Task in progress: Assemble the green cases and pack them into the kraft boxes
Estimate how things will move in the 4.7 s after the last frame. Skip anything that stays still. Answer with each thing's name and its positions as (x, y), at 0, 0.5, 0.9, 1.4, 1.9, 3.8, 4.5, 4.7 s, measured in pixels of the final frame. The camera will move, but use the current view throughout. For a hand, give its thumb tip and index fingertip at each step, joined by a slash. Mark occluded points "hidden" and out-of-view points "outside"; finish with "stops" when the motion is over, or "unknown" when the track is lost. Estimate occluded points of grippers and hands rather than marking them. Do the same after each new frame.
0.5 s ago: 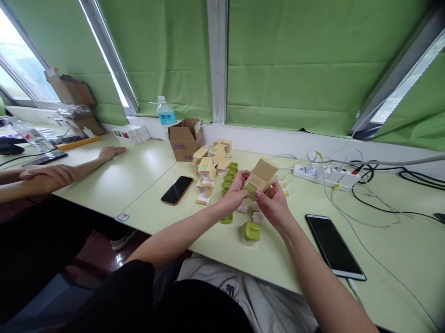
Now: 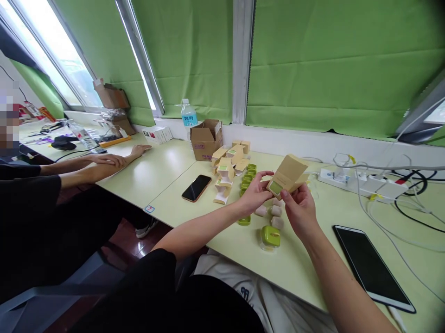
kraft box with green label: (286, 178) (287, 177) (294, 178) (298, 176) (292, 176) (271, 157) (276, 158) (279, 159)
left hand: (281, 197)/(273, 176) (283, 193)/(269, 181) (278, 201)/(272, 183) (274, 194)/(279, 182) (273, 192)/(275, 188) (272, 151)/(267, 149) (282, 132)/(287, 136) (284, 184)/(284, 182)
right hand: (283, 188)/(289, 179) (282, 189)/(287, 178) (295, 182)/(292, 176) (300, 179)/(289, 173) (296, 179)/(287, 176) (305, 180)/(303, 182) (323, 174)/(291, 169) (334, 174)/(327, 170)

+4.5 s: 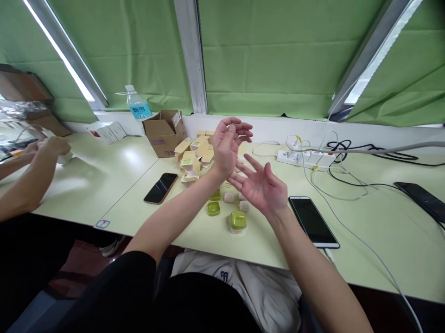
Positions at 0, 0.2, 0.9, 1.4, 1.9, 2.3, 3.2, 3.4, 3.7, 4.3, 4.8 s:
green case lid: (238, 219) (238, 219) (238, 213) (235, 217) (226, 205) (218, 190) (231, 178) (232, 175) (231, 175) (232, 173) (233, 172)
clear case cover: (237, 229) (237, 229) (237, 222) (237, 226) (237, 223) (274, 189) hidden hidden hidden (270, 187) hidden
pale pink roller: hidden hidden hidden hidden hidden (220, 197) (236, 177) (238, 175) (235, 175) (233, 177) (247, 166)
small yellow ring handle: (240, 218) (240, 218) (239, 212) (236, 215) (222, 200) (211, 185) hidden hidden hidden hidden hidden
left hand: (232, 120)/(239, 124) (240, 172)/(241, 169) (239, 221)/(243, 206) (237, 226)/(241, 208) (230, 211)/(228, 198) (218, 192)/(218, 185) (233, 160)/(234, 181) (231, 164)/(226, 172) (235, 177)/(240, 166) (229, 171)/(236, 171) (235, 179)/(235, 166)
right hand: (269, 157)/(246, 155) (280, 155)/(276, 152) (255, 165)/(259, 161) (255, 210)/(251, 205) (247, 229)/(242, 229) (283, 192)/(278, 194) (241, 178)/(230, 172) (239, 178)/(233, 173) (238, 178)/(231, 172) (234, 180)/(226, 170) (248, 170)/(247, 161)

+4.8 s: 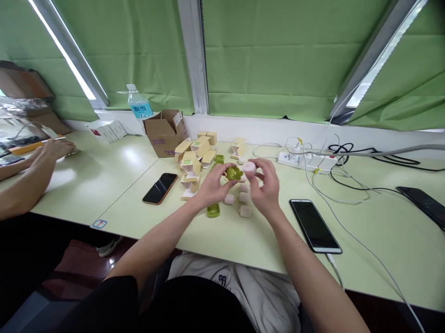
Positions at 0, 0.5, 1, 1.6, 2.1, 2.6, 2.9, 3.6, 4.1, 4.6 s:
green case lid: (234, 173) (229, 167) (231, 169) (236, 177) (238, 178) (240, 177) (241, 178) (239, 179) (243, 176) (234, 176)
pale pink roller: (249, 167) (259, 198) (256, 200) hidden hidden hidden hidden hidden hidden hidden
left hand: (235, 180)/(236, 167) (231, 175)/(229, 160) (232, 177)/(232, 162) (238, 184)/(242, 169) (246, 189)/(239, 170) (237, 175)/(236, 184) (239, 176)/(232, 186) (239, 174)/(231, 185) (239, 178)/(237, 165) (238, 187)/(240, 169)
right hand: (249, 171)/(248, 162) (263, 202)/(258, 198) (265, 197)/(261, 189) (244, 177)/(235, 178) (243, 178)/(238, 178) (244, 177)/(241, 174) (246, 179)/(239, 176) (244, 181)/(236, 177) (246, 178)/(240, 174) (238, 179)/(232, 177)

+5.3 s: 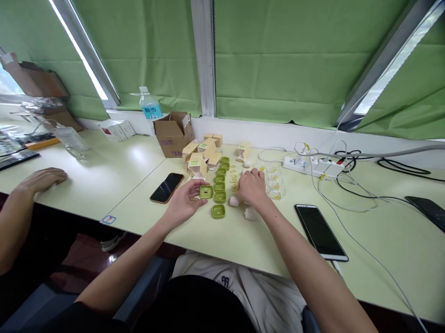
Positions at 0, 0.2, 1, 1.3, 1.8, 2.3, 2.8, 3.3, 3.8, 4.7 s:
green case lid: (206, 192) (207, 198) (218, 222) stops
small kraft box: (218, 140) (218, 140) (218, 140) (218, 140) (218, 140) (228, 138) (239, 137) (250, 136) (255, 182) (256, 184)
left hand: (210, 200)/(207, 186) (208, 205)/(209, 191) (215, 228)/(219, 215) (216, 229)/(220, 213) (218, 141)/(218, 134) (225, 147)/(219, 136) (226, 148)/(223, 136) (247, 143)/(243, 131) (249, 179)/(250, 165) (236, 180)/(243, 182)
right hand: (243, 189)/(241, 186) (245, 185)/(244, 185) (260, 183)/(256, 186) (261, 182)/(257, 186) (265, 183)/(261, 186) (263, 185)/(258, 184) (263, 189)/(256, 184) (263, 182)/(268, 163) (248, 190)/(254, 171) (248, 190)/(253, 174)

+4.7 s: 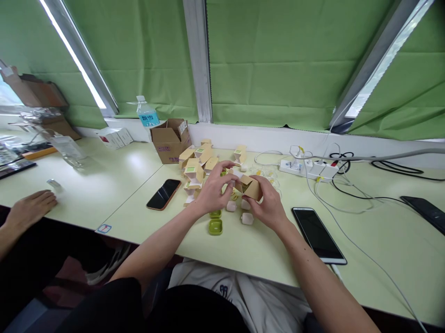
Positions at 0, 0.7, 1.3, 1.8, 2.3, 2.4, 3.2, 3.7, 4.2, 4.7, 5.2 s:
small kraft box: (251, 189) (244, 191) (254, 184) (273, 185) (268, 224) stops
green case lid: hidden hidden (227, 175) (221, 170) (228, 174) (229, 175) (235, 174) (224, 171) (225, 173) (233, 178) (239, 166)
clear case cover: hidden hidden (233, 177) (226, 171) (234, 175) (235, 175) (246, 175) (290, 198) hidden hidden hidden
pale pink roller: hidden hidden hidden hidden hidden hidden (241, 174) (231, 172) (232, 174) (239, 179) (245, 167)
left hand: (231, 185)/(239, 186) (239, 189)/(240, 192) (226, 167)/(221, 174) (219, 167)/(215, 169) (225, 171)/(222, 174) (227, 172)/(225, 175) (234, 170)/(227, 174) (223, 169)/(221, 171) (224, 171)/(222, 172) (235, 175)/(235, 178) (237, 159)/(237, 155)
right hand: (244, 195)/(248, 178) (244, 197)/(242, 178) (251, 190)/(255, 174) (276, 193)/(280, 172) (281, 237)/(272, 207) (288, 216)/(280, 186) (241, 181)/(237, 170) (283, 200)/(285, 188) (284, 212)/(285, 211) (251, 184)/(236, 178) (243, 170)/(238, 162)

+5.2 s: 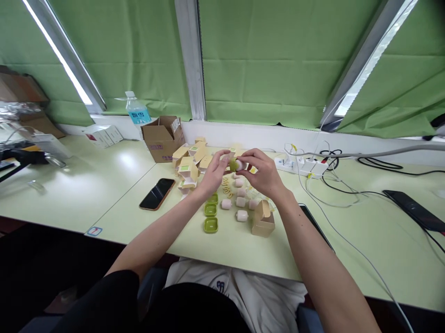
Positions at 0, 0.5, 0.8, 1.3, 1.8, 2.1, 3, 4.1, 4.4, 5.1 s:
green case lid: (234, 165) (231, 166) (228, 164) (223, 163) (215, 166) (217, 166) (219, 166) (225, 169) (230, 175) (228, 172)
pale pink roller: (239, 166) (236, 165) (234, 161) (245, 150) (240, 162) (240, 167) (240, 168) (239, 167) hidden hidden
left hand: (231, 157)/(231, 154) (237, 165)/(241, 161) (234, 159)/(237, 157) (230, 163)/(226, 157) (219, 172)/(216, 160) (221, 172)/(217, 160) (223, 172)/(220, 160) (228, 178)/(226, 163) (234, 185)/(234, 168) (237, 185)/(235, 167)
right hand: (237, 168)/(232, 161) (239, 167)/(232, 160) (237, 164)/(231, 159) (239, 152)/(240, 147) (242, 167)/(239, 167) (243, 168)/(241, 167) (244, 169)/(238, 165) (251, 162)/(246, 164) (238, 173)/(232, 178) (238, 173)/(233, 174)

